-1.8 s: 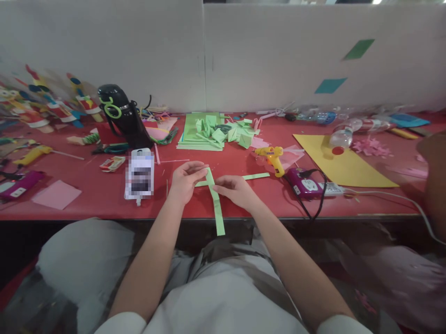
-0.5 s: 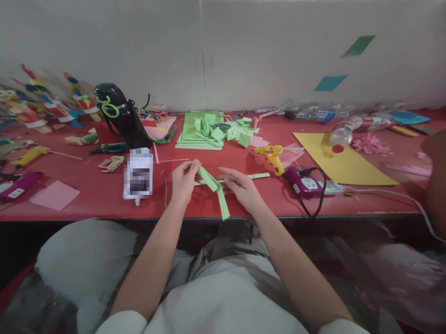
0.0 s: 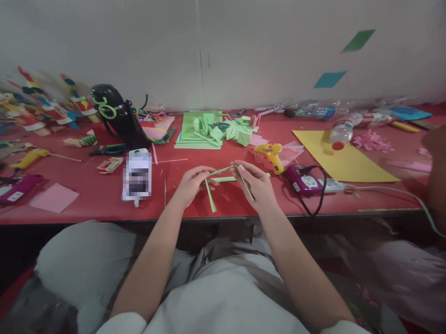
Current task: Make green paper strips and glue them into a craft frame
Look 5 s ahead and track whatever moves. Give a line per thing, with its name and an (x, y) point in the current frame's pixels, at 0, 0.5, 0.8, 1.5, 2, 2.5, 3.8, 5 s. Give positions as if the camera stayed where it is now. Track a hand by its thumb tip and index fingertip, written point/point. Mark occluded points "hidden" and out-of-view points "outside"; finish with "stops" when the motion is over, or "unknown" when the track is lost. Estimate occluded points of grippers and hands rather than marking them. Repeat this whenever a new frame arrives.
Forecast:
light green paper strip: (223, 171) (223, 203) (224, 201) (221, 198) (221, 199) (218, 190) (239, 177) (228, 162)
light green paper strip: (226, 179) (226, 179) (226, 179) (226, 179) (226, 179) (226, 179) (223, 180) (233, 165)
left hand: (211, 172)/(215, 172) (231, 186)/(230, 178) (228, 184)/(230, 179) (227, 186)/(228, 181) (228, 186)/(227, 182) (226, 180)/(223, 175) (204, 182)/(203, 181) (220, 179)/(217, 182)
right hand: (239, 166)/(238, 163) (227, 166)/(229, 161) (227, 166)/(226, 170) (227, 166)/(231, 176) (226, 166)/(232, 175) (228, 167)/(223, 160) (239, 175)/(241, 173) (233, 150)/(237, 154)

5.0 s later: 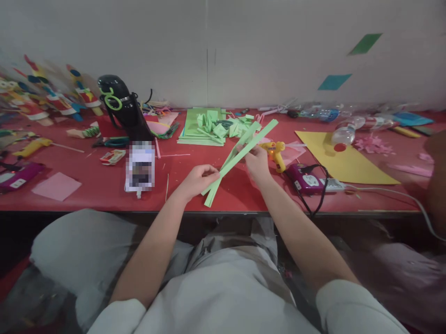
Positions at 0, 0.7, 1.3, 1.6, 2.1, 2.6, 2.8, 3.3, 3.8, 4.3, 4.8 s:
light green paper strip: (231, 158) (230, 154) (221, 177) (221, 179) (219, 180) (221, 183) (222, 185) (225, 187) (222, 185) (219, 180) (219, 181)
light green paper strip: (236, 161) (234, 154) (223, 177) (222, 180) (221, 181) (222, 184) (222, 186) (224, 188) (221, 186) (219, 181) (219, 182)
left hand: (223, 173)/(220, 177) (217, 174)/(214, 175) (224, 167)/(221, 166) (226, 169)/(220, 168) (225, 169)/(219, 168) (227, 174)/(221, 170) (227, 177)/(223, 174) (230, 177)/(225, 174) (232, 172)/(227, 173) (226, 169)/(223, 171) (226, 169)/(222, 170)
right hand: (237, 146)/(240, 150) (247, 141)/(245, 144) (230, 154)/(229, 158) (227, 159)/(227, 162) (225, 161)/(225, 163) (236, 149)/(234, 154) (240, 146)/(239, 152) (241, 145)/(239, 151) (239, 145)/(237, 147) (228, 158)/(235, 151) (222, 168)/(226, 165)

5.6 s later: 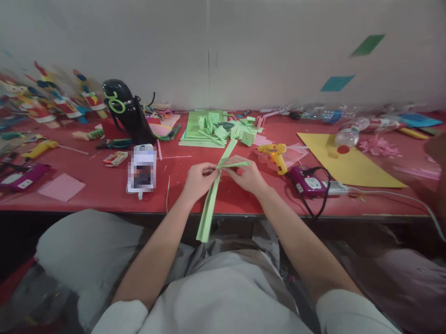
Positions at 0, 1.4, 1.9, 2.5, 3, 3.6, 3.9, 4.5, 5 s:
light green paper strip: (216, 185) (219, 177) (214, 182) (221, 185) (223, 182) (225, 185) (220, 184) stops
left hand: (221, 171)/(222, 171) (214, 166)/(214, 162) (222, 167)/(222, 170) (224, 167)/(221, 165) (227, 167)/(224, 165) (222, 172)/(223, 172) (221, 172)/(223, 176) (227, 173)/(223, 179) (229, 174)/(228, 174)
right hand: (224, 169)/(219, 170) (227, 161)/(227, 163) (223, 166)/(223, 167) (226, 167)/(216, 167) (224, 165)/(222, 163) (223, 164)/(230, 175) (223, 164)/(231, 176) (230, 161)/(229, 160) (222, 168)/(223, 171)

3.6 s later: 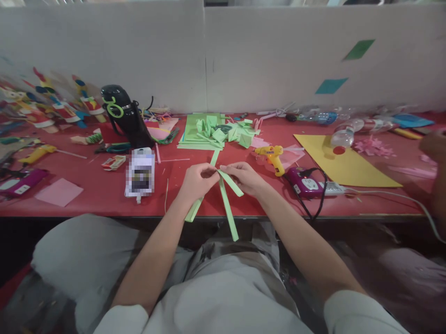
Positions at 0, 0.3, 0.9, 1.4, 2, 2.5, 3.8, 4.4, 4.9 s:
light green paper strip: (223, 187) (217, 187) (220, 185) (218, 186) (218, 188) (217, 190) (217, 195) (221, 195) (231, 193)
left hand: (220, 175)/(221, 174) (219, 175)/(221, 178) (224, 176)/(221, 181) (226, 177)/(225, 177) (225, 177)/(224, 182) (221, 172)/(221, 177) (223, 177)/(211, 187) (229, 181)/(218, 189) (205, 173)/(203, 167)
right hand: (220, 166)/(228, 178) (220, 167)/(229, 178) (227, 164)/(226, 163) (219, 171)/(220, 173) (224, 174)/(220, 177) (222, 176)/(212, 173) (220, 174)/(222, 179) (224, 167)/(227, 174) (231, 164)/(234, 171)

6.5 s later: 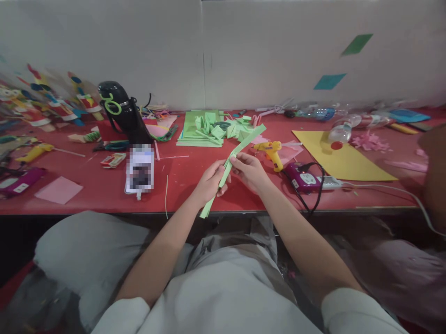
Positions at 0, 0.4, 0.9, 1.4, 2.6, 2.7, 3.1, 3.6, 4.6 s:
light green paper strip: (229, 162) (229, 163) (229, 163) (229, 164) (228, 162) (226, 158) (220, 158) stops
light green paper strip: (222, 182) (223, 183) (224, 184) (224, 182) (229, 170) (229, 169) (229, 168) (230, 169) (222, 173)
left hand: (227, 165)/(232, 162) (227, 165)/(231, 170) (228, 165)/(231, 178) (226, 166)/(232, 179) (224, 176)/(229, 170) (219, 171)/(223, 165) (219, 166)/(219, 165) (213, 165)/(214, 160) (225, 172)/(220, 168)
right hand: (231, 158)/(234, 163) (231, 157)/(234, 164) (231, 158)/(235, 167) (232, 156)/(235, 164) (241, 149)/(241, 153) (245, 147)/(245, 149) (244, 148)/(244, 146) (242, 148)/(244, 148) (222, 173)/(221, 172)

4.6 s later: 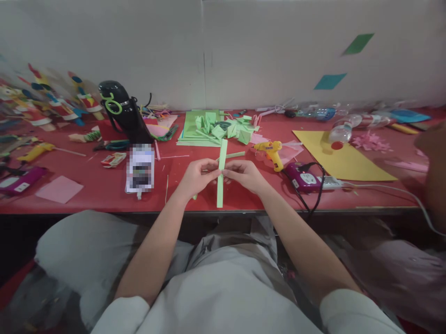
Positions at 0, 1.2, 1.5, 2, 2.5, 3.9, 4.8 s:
light green paper strip: (222, 173) (223, 170) (224, 169) (219, 173) (221, 181) (230, 163) (224, 164)
left hand: (226, 172)/(220, 167) (220, 174)/(224, 169) (225, 170)/(225, 175) (223, 169)/(223, 175) (230, 175)/(229, 168) (220, 170)/(223, 175) (213, 168)/(214, 170)
right hand: (222, 172)/(221, 172) (222, 173)/(225, 167) (225, 171)/(227, 167) (227, 171)/(221, 170) (228, 173)/(221, 176) (240, 156)/(239, 161) (236, 159)/(232, 158)

